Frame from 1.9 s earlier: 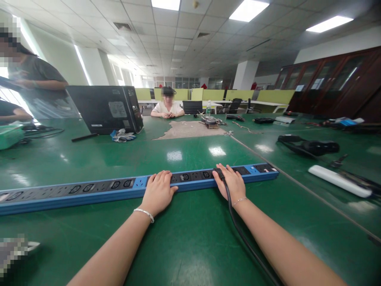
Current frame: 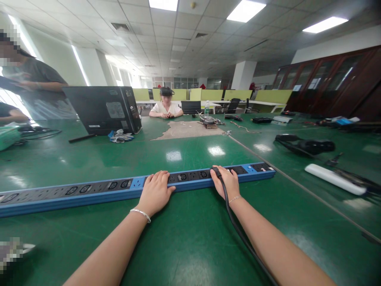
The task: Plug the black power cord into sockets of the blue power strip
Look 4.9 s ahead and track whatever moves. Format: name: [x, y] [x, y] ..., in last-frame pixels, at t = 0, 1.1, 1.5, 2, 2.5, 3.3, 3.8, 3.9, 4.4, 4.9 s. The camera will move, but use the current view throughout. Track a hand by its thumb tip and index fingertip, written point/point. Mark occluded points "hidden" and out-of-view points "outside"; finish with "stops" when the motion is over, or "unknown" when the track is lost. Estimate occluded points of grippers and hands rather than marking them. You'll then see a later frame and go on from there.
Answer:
black power cord: [232, 220] [233, 220] [232, 220] [237, 219] [221, 219] [180, 223] [182, 224] [181, 224] [182, 223] [178, 226]
left hand: [172, 186]/[170, 175] [172, 186]/[170, 174] [173, 186]/[170, 174] [173, 186]/[169, 174] [173, 186]/[171, 174] [168, 181]/[170, 173] [169, 183]/[166, 165] [168, 182]/[168, 164] [168, 180]/[174, 168] [169, 182]/[175, 171]
right hand: [213, 170]/[212, 168] [213, 170]/[212, 168] [212, 171]/[211, 168] [216, 168]/[214, 166] [194, 170]/[191, 168] [168, 173]/[172, 168] [170, 172]/[173, 170] [170, 173]/[172, 169] [171, 173]/[173, 170] [169, 182]/[173, 170]

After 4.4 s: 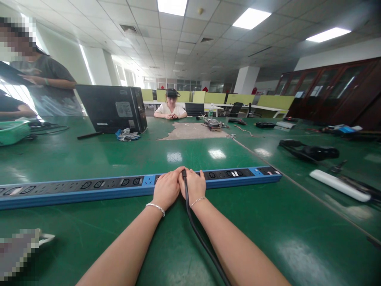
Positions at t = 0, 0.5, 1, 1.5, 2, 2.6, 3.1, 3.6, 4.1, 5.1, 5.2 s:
right hand: [181, 172]/[181, 170] [179, 181]/[182, 170] [190, 188]/[184, 172] [188, 186]/[183, 172] stops

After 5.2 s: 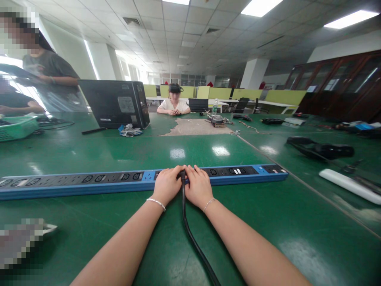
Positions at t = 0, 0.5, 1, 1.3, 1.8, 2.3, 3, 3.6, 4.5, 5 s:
black power cord: [186, 221] [185, 220] [169, 220] [127, 223] [132, 223] stops
left hand: [182, 176]/[185, 169] [178, 172]/[181, 165] [168, 169]/[167, 161] [143, 169]/[143, 162] [149, 175]/[148, 168] [150, 178]/[148, 170] [150, 177]/[148, 170] [151, 178]/[148, 171] [153, 175]/[152, 170] [153, 176]/[152, 170]

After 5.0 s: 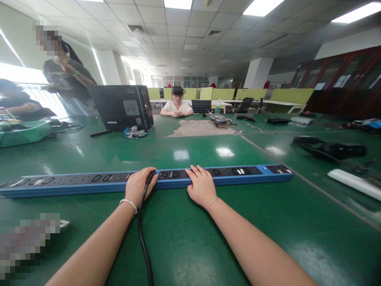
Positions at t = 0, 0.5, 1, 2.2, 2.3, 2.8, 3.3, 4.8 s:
black power cord: [140, 222] [139, 221] [139, 221] [96, 221] [95, 221] [97, 222] stops
left hand: [157, 176]/[156, 170] [157, 173]/[156, 170] [158, 174]/[157, 171] [116, 169]/[115, 165] [115, 171]/[115, 166] [118, 173]/[117, 168] [119, 175]/[118, 169] [122, 175]/[121, 170]

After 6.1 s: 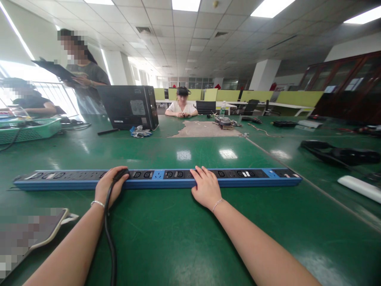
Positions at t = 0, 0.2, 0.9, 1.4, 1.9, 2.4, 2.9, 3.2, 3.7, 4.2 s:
black power cord: [106, 220] [103, 216] [140, 218] [146, 218] stops
left hand: [126, 173]/[125, 167] [123, 167]/[120, 161] [157, 172]/[157, 164] [159, 173]/[160, 165] [159, 175]/[160, 168] stops

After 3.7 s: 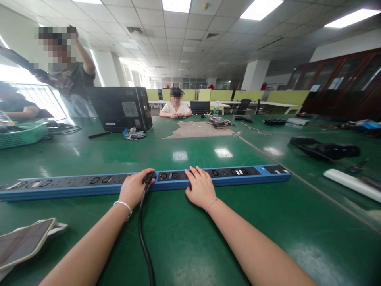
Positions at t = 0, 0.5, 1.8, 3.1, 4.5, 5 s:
black power cord: [141, 222] [141, 222] [141, 221] [141, 216] [182, 219] [182, 220]
left hand: [153, 178]/[153, 171] [154, 178]/[154, 172] [154, 178]/[153, 171] [159, 173]/[157, 166] [180, 175]/[185, 170] [180, 178]/[186, 171]

